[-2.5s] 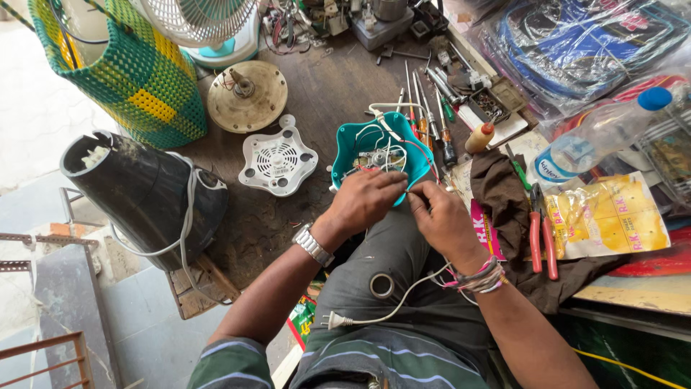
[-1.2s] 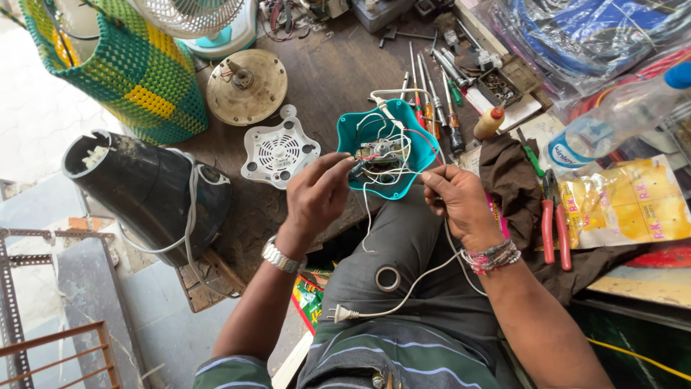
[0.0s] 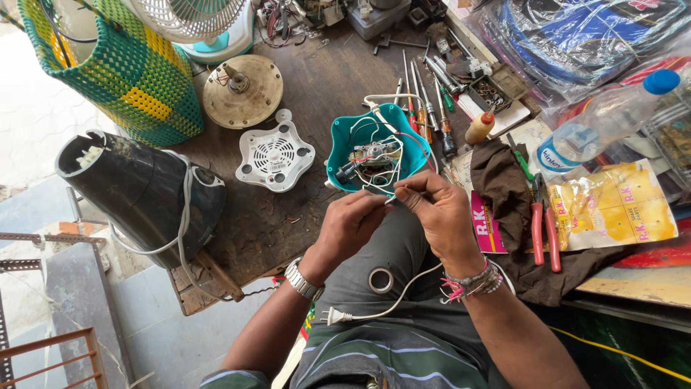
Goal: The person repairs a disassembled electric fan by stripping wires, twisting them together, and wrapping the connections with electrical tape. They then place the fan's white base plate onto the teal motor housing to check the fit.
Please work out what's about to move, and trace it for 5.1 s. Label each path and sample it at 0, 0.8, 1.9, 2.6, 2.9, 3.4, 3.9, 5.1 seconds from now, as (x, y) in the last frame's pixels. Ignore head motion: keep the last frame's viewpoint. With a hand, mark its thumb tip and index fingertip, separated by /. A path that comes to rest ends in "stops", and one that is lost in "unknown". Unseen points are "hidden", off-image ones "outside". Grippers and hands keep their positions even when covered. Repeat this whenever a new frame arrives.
long white wire: (373, 191) (371, 208) (356, 199) (371, 234) (381, 234) (372, 212) (369, 209) (362, 196)
short white wire: (389, 192) (396, 194) (403, 180) (403, 181) (404, 181) (395, 191) stops
left hand: (389, 210)/(388, 203) (371, 229)/(364, 188) (351, 191)/(361, 182) (370, 238)/(375, 228) (383, 243)/(388, 233) (381, 230)/(382, 221) (377, 230)/(380, 220) (331, 197)/(321, 186)
right hand: (398, 192)/(397, 188) (469, 194)/(470, 185) (424, 185)/(427, 183) (422, 188)/(428, 184) (423, 188)/(429, 184) (439, 186)/(443, 179) (478, 184)/(477, 173) (504, 125)/(529, 106)

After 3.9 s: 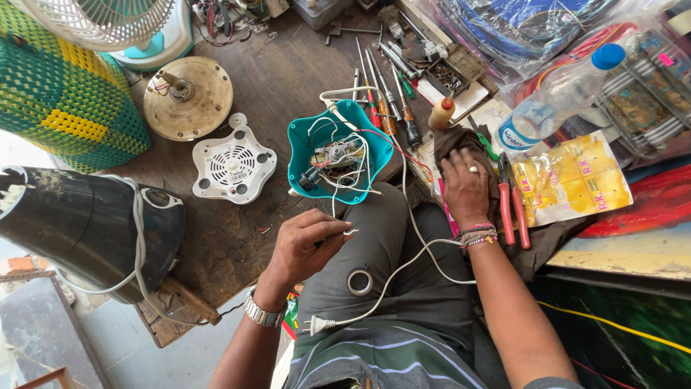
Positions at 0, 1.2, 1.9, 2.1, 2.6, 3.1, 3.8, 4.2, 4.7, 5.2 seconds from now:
left hand: (346, 237)/(347, 227) (300, 204)/(288, 194) (302, 205)/(289, 197) (301, 207)/(288, 198) (301, 206)/(287, 197) (302, 207)/(287, 197) (300, 206)/(286, 198) (300, 206)/(286, 199) (300, 205)/(287, 197) (295, 216)/(290, 212)
right hand: (446, 171)/(444, 160) (464, 108)/(486, 86) (454, 62)/(423, 54) (459, 47)/(438, 48) (445, 61)/(431, 62) (446, 56)/(439, 54) (424, 78)/(421, 73) (416, 79)/(413, 75) (414, 81)/(417, 75) (442, 104)/(444, 100)

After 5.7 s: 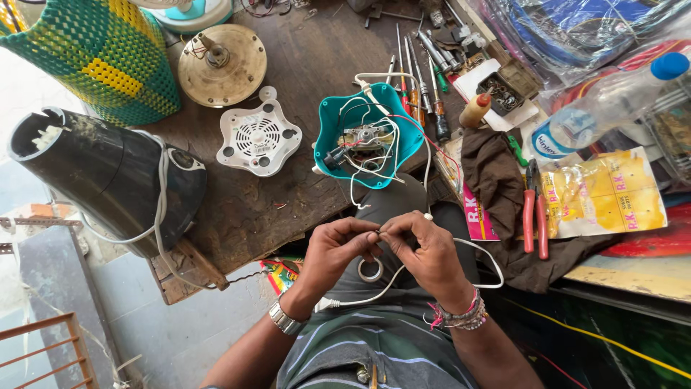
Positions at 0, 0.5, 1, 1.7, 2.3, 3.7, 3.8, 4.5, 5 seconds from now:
red-handled pliers: (533, 206) (533, 206) (533, 206) (533, 206) (533, 206) (533, 206) (533, 206) (543, 204) (441, 239)
long white wire: (352, 189) (352, 189) (369, 187) (378, 176) (380, 181) (386, 194) (387, 194) (373, 160) (383, 162)
left hand: (372, 236)/(380, 230) (329, 219)/(335, 217) (343, 190)/(351, 188) (364, 174)/(370, 177) (368, 178)/(374, 177) (372, 193)/(379, 190) (368, 192)/(375, 190) (349, 162)/(349, 165) (364, 163)/(368, 162)
right hand: (387, 236)/(391, 232) (367, 227)/(379, 186) (385, 201)/(385, 188) (391, 188)/(392, 179) (392, 186)/(396, 184) (434, 183)/(451, 164) (495, 180)/(512, 169) (536, 215)/(547, 226) (435, 259)/(428, 251)

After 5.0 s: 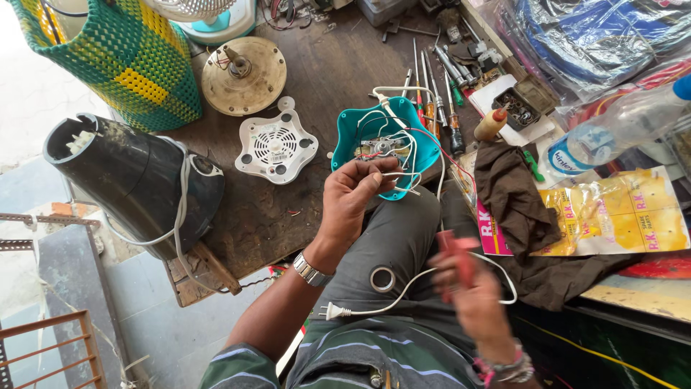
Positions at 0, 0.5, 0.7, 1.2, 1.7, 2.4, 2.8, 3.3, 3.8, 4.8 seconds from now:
red-handled pliers: (453, 251) (407, 230) (408, 229) (409, 228) (411, 225) (406, 222) (406, 220) (464, 255) (534, 203) (538, 213)
long white wire: (396, 174) (399, 173) (403, 170) (406, 168) (409, 172) (404, 172) (404, 172) (395, 170) (322, 187) (345, 211)
left hand: (378, 174)/(382, 174) (380, 179)/(386, 175) (383, 181)/(383, 176) (384, 182)/(384, 176) (382, 177)/(388, 175) (381, 178)/(386, 178) (379, 179)/(384, 177) (367, 176)/(373, 175) (278, 193)/(278, 189) (318, 246)/(316, 235)
right hand: (448, 270)/(440, 262) (402, 267)/(390, 247) (404, 266)/(393, 247) (400, 264)/(400, 251) (403, 260)/(400, 235) (397, 251)/(398, 237) (400, 246)/(399, 244) (453, 277)/(450, 252) (522, 239)/(541, 215) (416, 255)/(415, 246)

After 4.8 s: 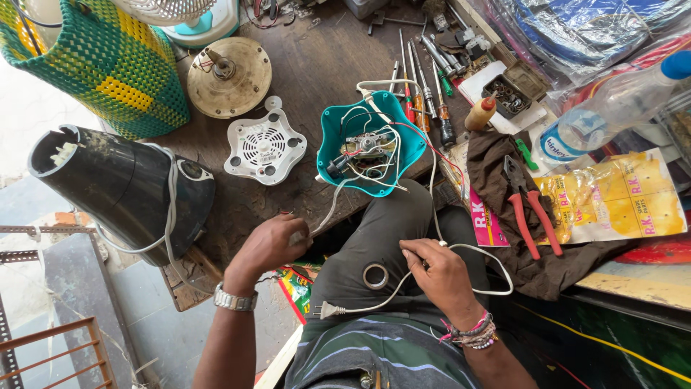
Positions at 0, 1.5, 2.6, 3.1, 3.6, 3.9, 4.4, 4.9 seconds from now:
roll of black electrical tape: (375, 276) (375, 275) (388, 207) (385, 217) (390, 226) (376, 213) (362, 238) (357, 237)
long white wire: (329, 212) (349, 188) stops
left hand: (306, 247)/(304, 235) (369, 283)/(376, 261) (381, 231)/(379, 195) (385, 235)/(382, 194) (392, 250)/(388, 236) (387, 233)/(374, 223) (376, 250)/(364, 236) (371, 241)/(366, 237)
right hand: (405, 252)/(404, 243) (414, 193)/(420, 180) (400, 223)/(404, 186) (399, 240)/(411, 194) (410, 227)/(412, 220) (401, 242)/(406, 240) (416, 239)/(413, 241) (415, 246)/(405, 228)

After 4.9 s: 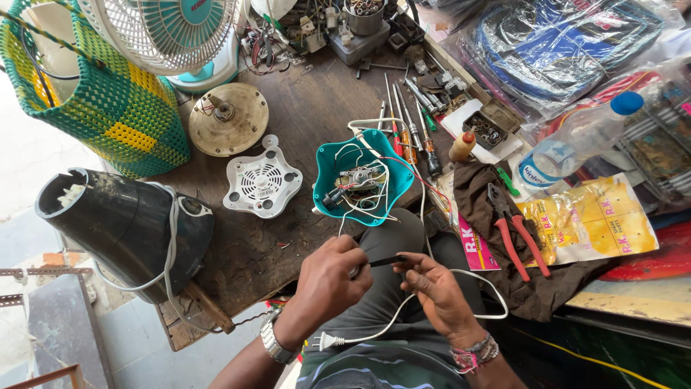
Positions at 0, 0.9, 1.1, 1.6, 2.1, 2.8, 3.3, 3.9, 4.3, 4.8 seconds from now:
roll of black electrical tape: (355, 268) (382, 315) (379, 312) (374, 305) (369, 300) stops
strip of black tape: (387, 260) (406, 314) (411, 330) (432, 221) (430, 182) (430, 170) (410, 179) (424, 188) (415, 196) (412, 211)
short white wire: (380, 216) (380, 216) (380, 216) (380, 216) (386, 207) (393, 195) (394, 197) (398, 201) hidden hidden
left hand: (369, 272)/(364, 268) (403, 329)/(400, 329) (390, 318)/(389, 328) (392, 311)/(402, 284) (390, 218)/(399, 197) (385, 200)/(389, 192) (388, 201)/(389, 193) (395, 203)/(398, 192) (405, 205)/(412, 202) (396, 206)/(397, 210)
right hand: (411, 275)/(401, 258) (420, 333)/(426, 336) (437, 318)/(440, 335) (410, 242)/(431, 207) (401, 212)/(429, 178) (420, 199)/(427, 170) (402, 197)/(404, 172) (435, 192)/(420, 183) (424, 204)/(414, 199) (419, 223)/(411, 212)

